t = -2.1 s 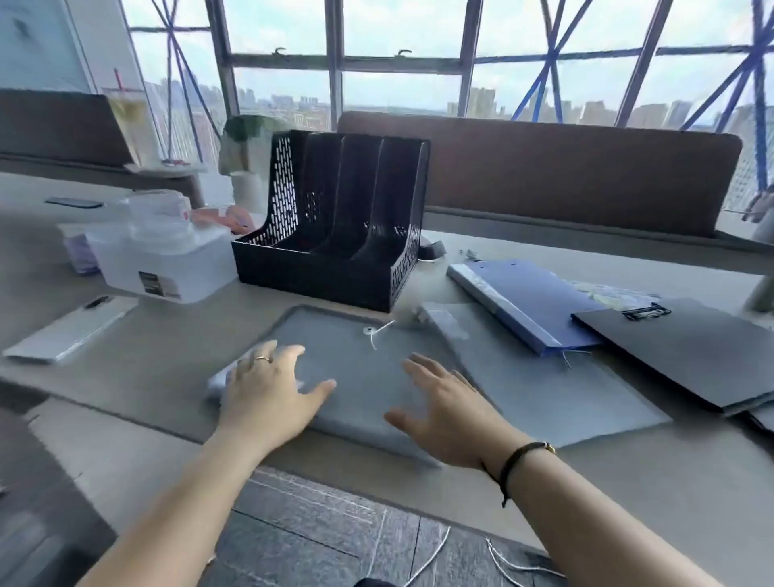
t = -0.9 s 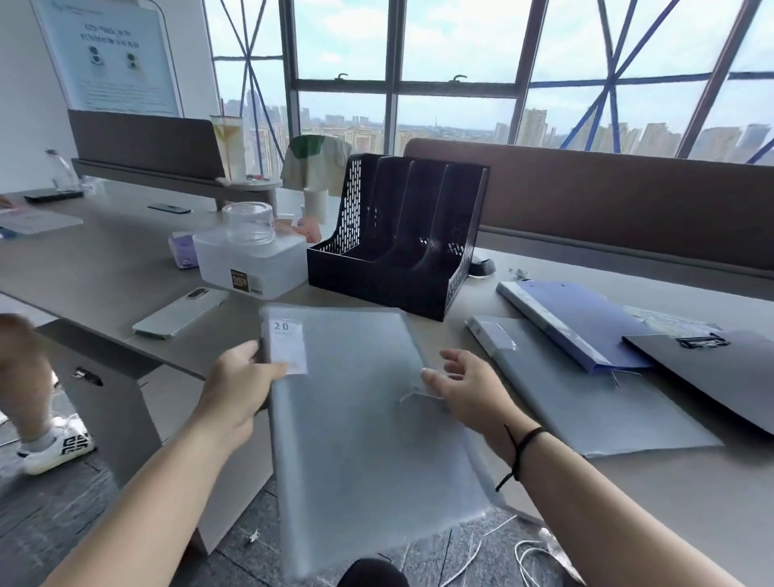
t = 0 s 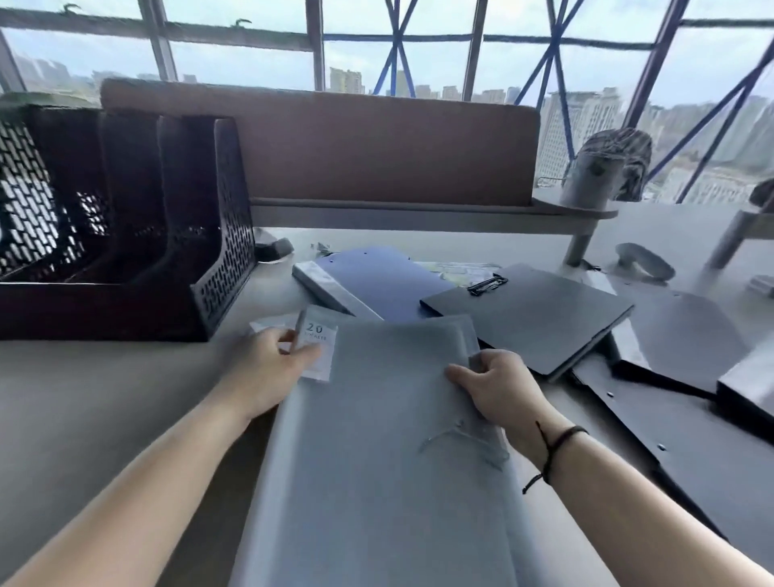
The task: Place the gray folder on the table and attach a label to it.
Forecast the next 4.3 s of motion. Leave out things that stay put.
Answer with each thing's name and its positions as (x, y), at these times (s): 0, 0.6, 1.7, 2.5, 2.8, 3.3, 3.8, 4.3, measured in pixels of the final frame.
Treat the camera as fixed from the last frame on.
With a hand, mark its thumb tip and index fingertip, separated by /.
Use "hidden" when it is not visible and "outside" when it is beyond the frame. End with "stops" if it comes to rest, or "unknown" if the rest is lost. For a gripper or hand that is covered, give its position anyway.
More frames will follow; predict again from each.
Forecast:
translucent gray folder with string clasp: (381, 448) (381, 427) (373, 407) stops
blue folder: (377, 284) (377, 284) (361, 288) (346, 288) stops
black clipboard: (532, 315) (532, 315) (563, 314) (574, 322) stops
small white label with blue border: hidden hidden (433, 273) (433, 273) (433, 273) (432, 272) (443, 244) (446, 244)
left hand: (326, 342)/(315, 349) (373, 325)/(359, 292) (347, 298)/(310, 319) (418, 288)/(409, 271) (427, 291)/(418, 276) (441, 301)/(430, 283) stops
right hand: (445, 367)/(455, 375) (453, 331)/(476, 350) (483, 341)/(477, 317) (452, 272)/(460, 283) (445, 270)/(441, 274) (442, 274)/(443, 269) (439, 256)/(444, 244) (452, 255)/(456, 243)

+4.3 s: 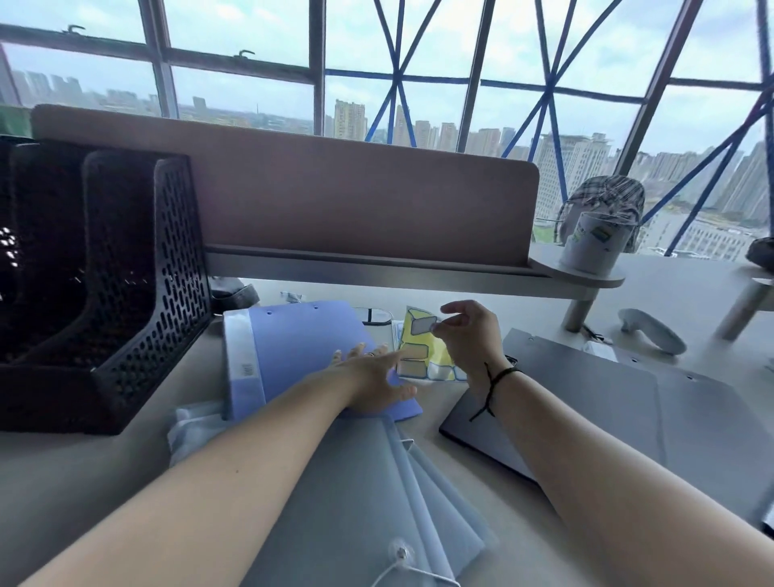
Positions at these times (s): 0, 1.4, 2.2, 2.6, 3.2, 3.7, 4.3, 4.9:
small white label with blue border: (423, 324) (391, 365) (368, 425) (378, 431) (378, 428) (376, 428) (365, 433) (360, 434)
left hand: (415, 384)/(406, 348) (386, 357)/(380, 364) (350, 413)/(360, 411) (360, 418)/(363, 423) (365, 409)/(362, 415) (363, 412)/(360, 415) (349, 435)/(331, 447) (354, 469)/(352, 416)
right hand: (434, 327)/(439, 312) (400, 369)/(401, 345) (379, 416)/(386, 393) (387, 424)/(399, 394) (388, 420)/(398, 395) (389, 420)/(400, 395) (381, 426)/(360, 414) (388, 444)/(375, 437)

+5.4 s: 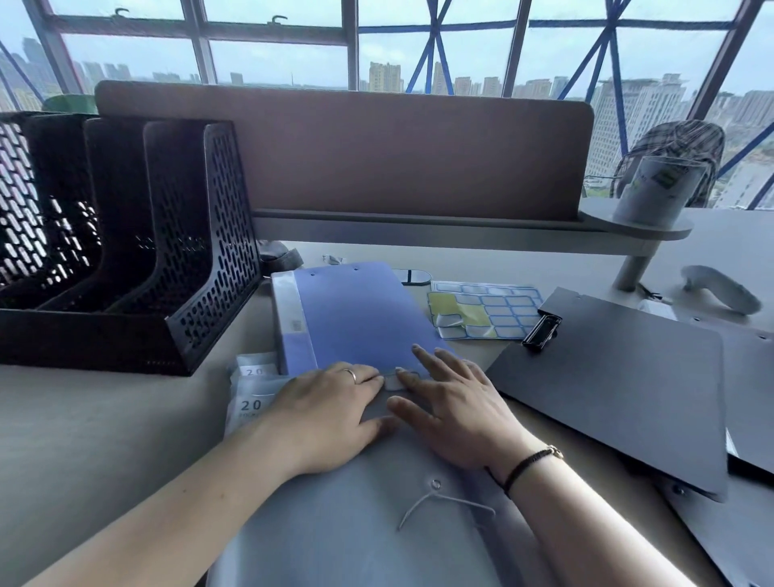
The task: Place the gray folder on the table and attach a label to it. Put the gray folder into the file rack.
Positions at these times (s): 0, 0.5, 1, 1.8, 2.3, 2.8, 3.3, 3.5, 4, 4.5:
translucent gray folder with string clasp: (357, 482) (357, 482) (353, 487) (288, 483) (170, 347) outside outside outside outside outside
small white label with blue border: (394, 381) (394, 381) (394, 381) (357, 354) (223, 187) outside outside outside outside outside
left hand: (399, 415)/(387, 376) (397, 414)/(389, 364) (293, 437)/(281, 379) (167, 443)/(188, 416) (3, 368)/(24, 323) outside outside outside outside outside
right hand: (389, 401)/(392, 364) (402, 402)/(415, 367) (410, 459)/(416, 412) (359, 478)/(373, 404) (272, 326)/(263, 284) outside/(36, 193) outside outside outside outside

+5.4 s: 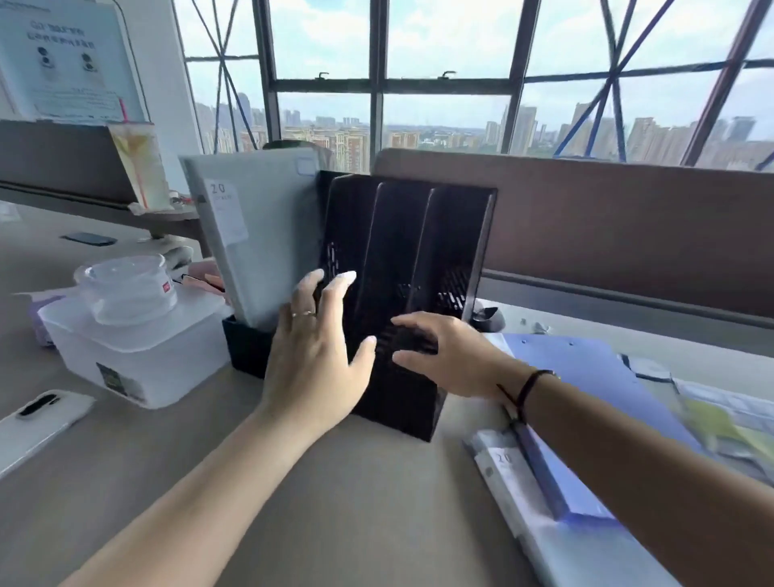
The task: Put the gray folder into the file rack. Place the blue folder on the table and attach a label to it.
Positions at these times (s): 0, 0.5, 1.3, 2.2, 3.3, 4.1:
blue folder: (580, 411) (580, 411) (580, 411) (558, 398) (547, 569) outside
left hand: (370, 341)/(345, 278) (657, 522)/(617, 444) outside/(550, 443) (565, 466)/(528, 396) outside/(548, 487) (663, 513)/(637, 440)
right hand: (392, 353)/(391, 319) (654, 506)/(636, 446) (581, 532)/(588, 461) (686, 512)/(632, 456) outside/(691, 534) outside/(665, 505)

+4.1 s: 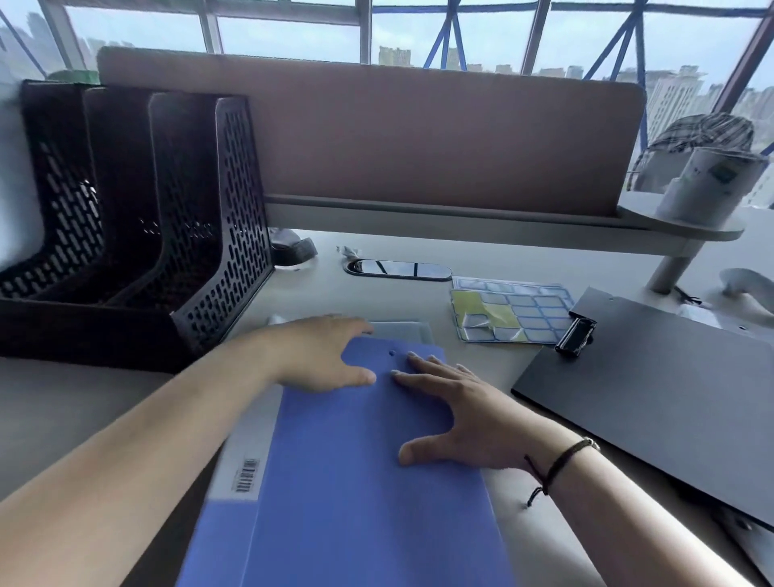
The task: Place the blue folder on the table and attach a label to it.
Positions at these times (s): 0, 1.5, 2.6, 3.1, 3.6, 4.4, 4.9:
blue folder: (357, 466) (388, 450) stops
small white label with blue border: (476, 321) (473, 315) (442, 337) (439, 343) (440, 357) stops
left hand: (377, 372)/(376, 321) (408, 358)/(405, 334) (443, 345)/(412, 334) (419, 334)/(425, 339) (420, 347)/(422, 345) (426, 353)/(422, 345) (414, 351)/(421, 359)
right hand: (396, 457)/(389, 367) (483, 317)/(490, 309) (436, 347)/(452, 334) (445, 344)/(458, 334) (444, 358)/(462, 341) (452, 359)/(461, 337) (453, 357)/(444, 354)

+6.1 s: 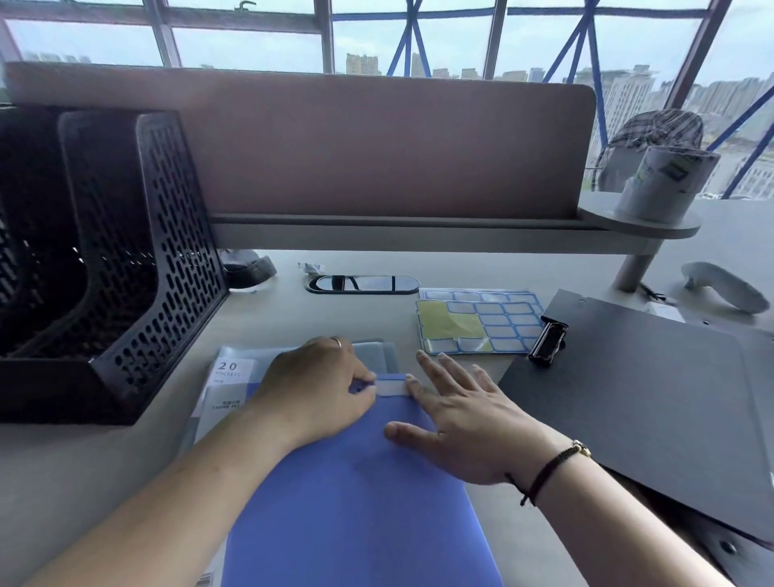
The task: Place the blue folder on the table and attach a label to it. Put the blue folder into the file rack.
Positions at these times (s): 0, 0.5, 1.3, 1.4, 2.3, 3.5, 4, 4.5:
blue folder: (348, 496) (348, 496) (348, 496) (348, 496) (301, 456) outside outside outside
small white label with blue border: (391, 387) (391, 387) (391, 387) (391, 387) (363, 302) outside outside outside
left hand: (376, 378)/(380, 372) (340, 358)/(355, 373) (337, 358)/(356, 367) (338, 359)/(356, 368) (330, 277)/(275, 315) outside outside outside
right hand: (388, 429)/(404, 370) (388, 421)/(401, 365) (382, 430)/(395, 363) (373, 444)/(383, 372) (391, 385)/(386, 403) outside outside outside

